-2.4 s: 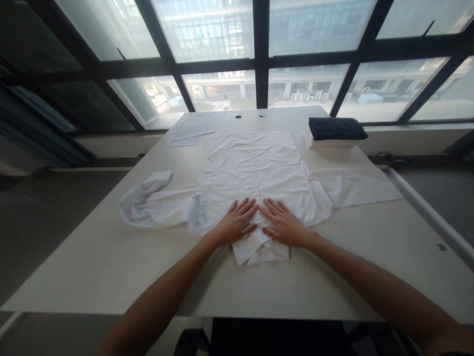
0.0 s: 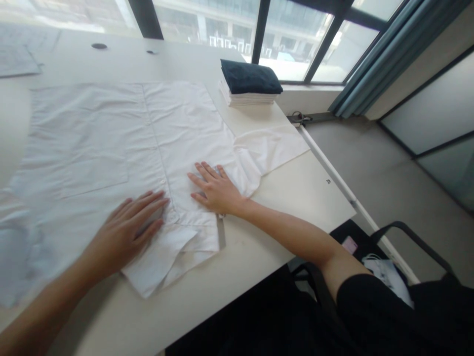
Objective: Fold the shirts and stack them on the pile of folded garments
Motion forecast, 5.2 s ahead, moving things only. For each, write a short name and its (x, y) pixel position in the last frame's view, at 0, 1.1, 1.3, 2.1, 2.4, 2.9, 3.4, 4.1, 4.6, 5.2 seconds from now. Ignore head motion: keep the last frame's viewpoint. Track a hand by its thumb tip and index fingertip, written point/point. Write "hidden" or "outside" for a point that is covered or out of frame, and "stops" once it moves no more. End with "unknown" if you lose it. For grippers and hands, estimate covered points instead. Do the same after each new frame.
white long-sleeved shirt: (144, 158) (144, 167) (145, 168) (149, 170) (149, 171) (147, 170) (151, 169) stops
left hand: (158, 221)/(170, 198) (161, 223)/(171, 202) (160, 222)/(171, 203) (153, 213)/(156, 190) (150, 214)/(156, 191) stops
right hand: (192, 195)/(188, 175) (200, 184)/(194, 167) (222, 161)/(223, 147) (203, 180)/(198, 162) (233, 153)/(237, 139) (203, 180)/(195, 160) (207, 174)/(208, 157) (251, 145)/(256, 139) (252, 144)/(259, 135) (206, 174)/(205, 159)

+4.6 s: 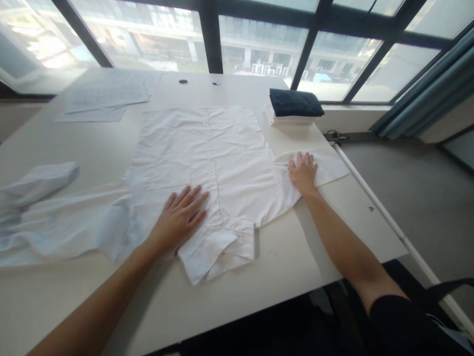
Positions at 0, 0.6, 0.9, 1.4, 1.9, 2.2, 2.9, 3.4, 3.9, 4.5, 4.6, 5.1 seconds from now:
left hand: (203, 211)/(208, 194) (203, 211)/(208, 194) (204, 211)/(208, 194) (172, 193)/(169, 178) (189, 197)/(189, 182) (204, 208)/(205, 191) (207, 213)/(209, 196) (229, 192)/(229, 178) stops
right hand: (291, 161)/(297, 153) (248, 184)/(248, 170) unknown

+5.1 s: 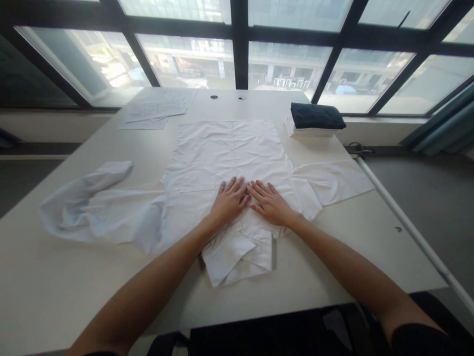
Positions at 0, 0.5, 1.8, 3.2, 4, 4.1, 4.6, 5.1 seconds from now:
right hand: (253, 204)/(248, 186) (272, 185)/(273, 172) (272, 176)/(272, 165) (266, 178)/(268, 166) (251, 194)/(245, 180) stops

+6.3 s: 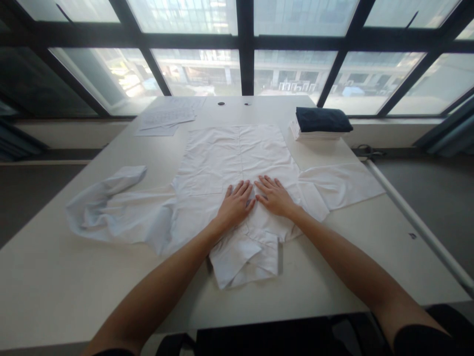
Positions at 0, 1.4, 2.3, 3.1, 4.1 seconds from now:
left hand: (254, 199)/(254, 185) (253, 200)/(254, 186) (256, 205)/(257, 190) (215, 188)/(210, 176) (213, 189)/(209, 177)
right hand: (257, 196)/(255, 182) (265, 187)/(265, 174) (258, 197)/(254, 185) (256, 197)/(255, 184) unknown

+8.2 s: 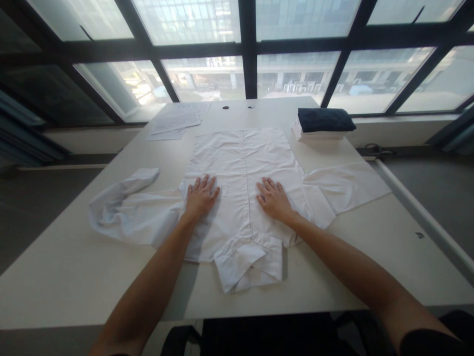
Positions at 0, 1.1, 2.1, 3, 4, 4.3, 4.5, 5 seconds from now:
right hand: (258, 196)/(257, 183) (280, 180)/(282, 170) (268, 184)/(268, 174) (279, 171)/(281, 162) (342, 179)/(346, 172) (335, 176)/(340, 169) (309, 182)/(316, 173) (330, 182)/(329, 171)

